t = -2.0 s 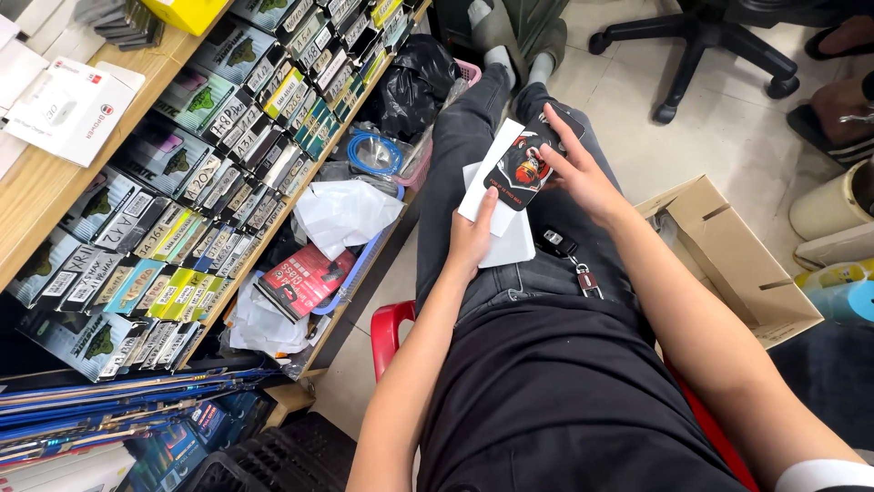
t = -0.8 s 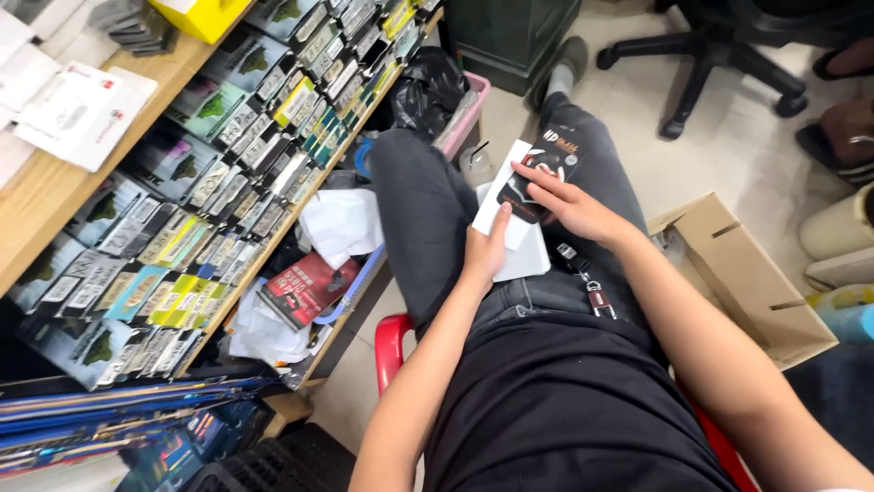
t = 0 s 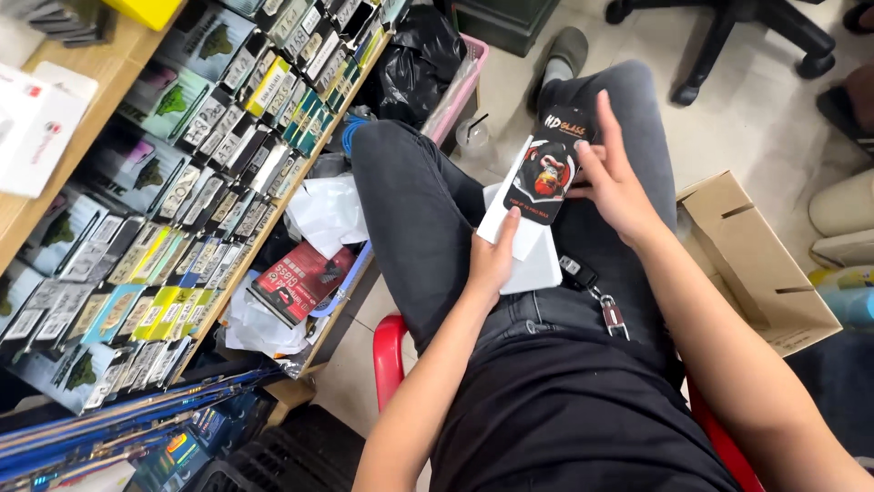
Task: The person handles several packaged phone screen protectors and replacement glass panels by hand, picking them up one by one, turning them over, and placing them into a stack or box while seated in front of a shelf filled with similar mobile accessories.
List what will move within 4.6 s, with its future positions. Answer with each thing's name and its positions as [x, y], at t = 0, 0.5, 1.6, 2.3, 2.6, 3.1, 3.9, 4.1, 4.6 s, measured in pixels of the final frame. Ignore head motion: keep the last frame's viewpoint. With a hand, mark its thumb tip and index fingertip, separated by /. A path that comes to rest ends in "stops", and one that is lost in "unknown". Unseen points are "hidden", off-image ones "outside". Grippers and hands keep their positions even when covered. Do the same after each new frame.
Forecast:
HD Glass screen protector with red gorilla print: [549, 167] [521, 4] outside outside outside outside outside outside outside
white paper sleeve for HD Glass protector: [511, 208] [477, 93] outside outside [477, 4] [480, 8] [488, 14] [494, 7] [506, 55]
stack of white sleeved screen protectors: [527, 257] [506, 107] outside [481, 2] [485, 9] [485, 17] [490, 19] [491, 18] outside
left hand: [522, 209]/[528, 215] [489, 66]/[487, 71] outside outside outside outside outside outside outside
right hand: [588, 142]/[607, 95] [540, 93]/[534, 101] [509, 121]/[511, 124] outside outside outside outside outside outside

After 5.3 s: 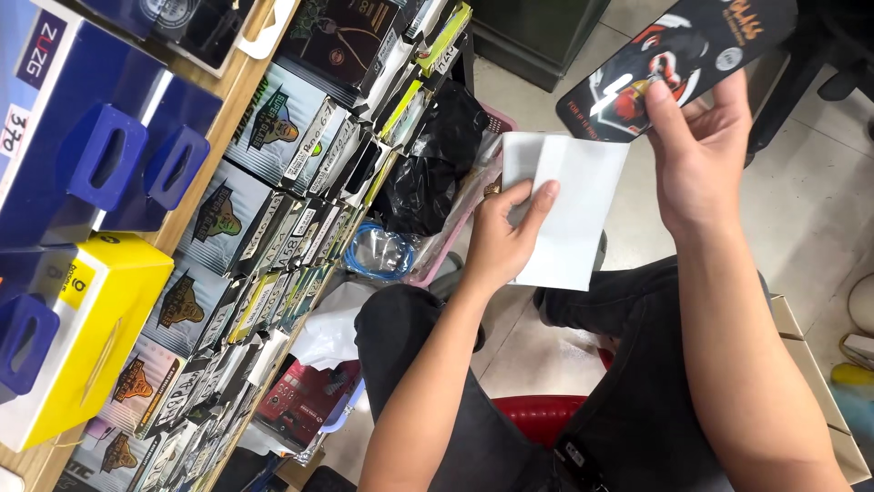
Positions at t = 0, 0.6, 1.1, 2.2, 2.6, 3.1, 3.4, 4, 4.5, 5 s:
HD Glass screen protector with red gorilla print: [675, 63] [593, 129] [570, 136] hidden hidden hidden hidden hidden hidden hidden
white paper sleeve for HD Glass protector: [574, 212] [551, 240] [545, 235] [712, 365] [751, 396] [678, 384] hidden hidden hidden hidden
stack of white sleeved screen protectors: [527, 184] [520, 170] [507, 165] [538, 199] [562, 204] [555, 206] [544, 205] [508, 192] [505, 180] [522, 179]
left hand: [555, 191]/[541, 224] [547, 187]/[548, 210] [535, 180]/[548, 191] [519, 172]/[547, 177] [542, 183]/[568, 187] [532, 204]/[561, 187] [519, 195]/[551, 179] [531, 196]/[518, 156] [533, 197]/[547, 188] [546, 209]/[560, 195]
right hand: [654, 83]/[679, 40] [584, 155]/[582, 128] [595, 135]/[595, 104] unknown

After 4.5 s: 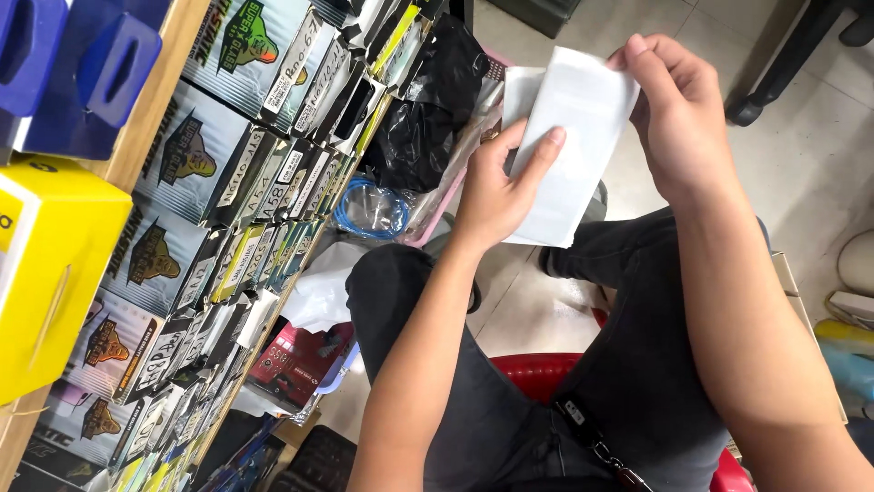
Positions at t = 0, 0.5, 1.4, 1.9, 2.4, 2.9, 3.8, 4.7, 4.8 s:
black and gold Super Glass screen protector: hidden [646, 67] [622, 66] [579, 43] [613, 63] [611, 57] [595, 49] stops
white paper sleeve for Super Glass protector: [571, 148] [583, 161] [567, 179] [541, 166] [561, 180] [557, 177] [553, 169] stops
stack of white sleeved screen protectors: [524, 120] [544, 119] [527, 119] [493, 109] [520, 113] [515, 110] [506, 107] stops
left hand: [559, 137]/[571, 130] [572, 153]/[584, 139] [559, 137]/[573, 129] [525, 116]/[541, 113] [551, 128]/[568, 129] [549, 127]/[563, 128] [539, 122]/[554, 117] stops
right hand: [626, 47]/[611, 76] [675, 26]/[671, 40] [673, 19]/[656, 15] [583, 109]/[557, 59] [673, 19]/outside [622, 68]/[590, 34] [644, 53]/outside [592, 122]/[565, 63] [578, 153]/[535, 108]

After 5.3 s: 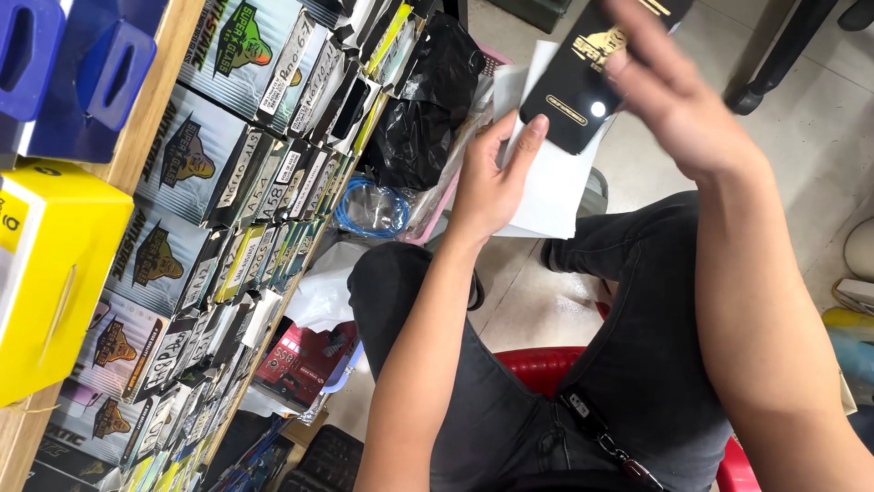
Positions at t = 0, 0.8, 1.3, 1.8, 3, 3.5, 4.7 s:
black and gold Super Glass screen protector: [604, 52] [564, 36] [583, 44] [583, 49] [595, 51] [590, 78] [619, 48]
white paper sleeve for Super Glass protector: [552, 172] [534, 158] [544, 167] [543, 166] [548, 171] [564, 201] [550, 190]
stack of white sleeved screen protectors: [508, 104] [481, 101] [494, 104] [494, 107] [504, 106] [509, 116] [512, 108]
left hand: [542, 123]/[557, 131] [516, 112]/[532, 107] [527, 118]/[543, 120] [529, 117]/[545, 109] [542, 125]/[551, 139] [532, 115]/[521, 156] [542, 124]/[551, 138]
right hand: [614, 60]/[604, 0] [580, 121]/[549, 67] [636, 35]/outside [574, 132]/[531, 93] [628, 36]/[623, 28] [609, 60]/[598, 45] [649, 30]/[647, 29]

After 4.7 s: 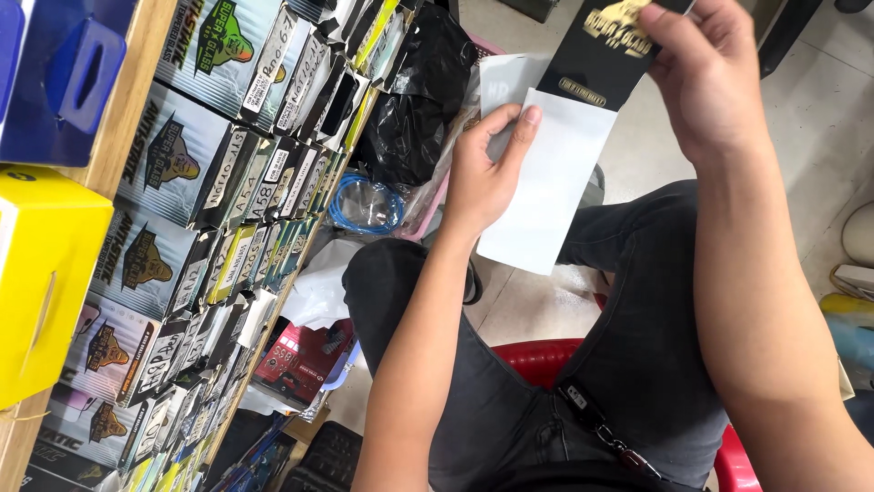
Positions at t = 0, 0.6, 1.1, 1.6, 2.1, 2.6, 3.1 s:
black and gold Super Glass screen protector: [613, 34] [574, 70] hidden hidden hidden hidden hidden
white paper sleeve for Super Glass protector: [546, 182] [543, 183] [534, 184] [747, 107] [742, 320] [690, 332] hidden
stack of white sleeved screen protectors: [505, 98] [499, 100] [509, 91] [529, 140] [547, 147] [549, 148] [519, 139]
left hand: [536, 115]/[546, 128] [531, 115]/[540, 133] [525, 111]/[533, 130] [513, 101]/[545, 113] [536, 109]/[562, 126] [546, 114]/[567, 119] [509, 120]/[519, 96]
right hand: [643, 15]/[642, 14] [590, 65]/[607, 4] [564, 118]/[559, 111] [869, 111]/outside [783, 332]/[787, 332] [713, 361]/[719, 359] [717, 80]/[710, 68]

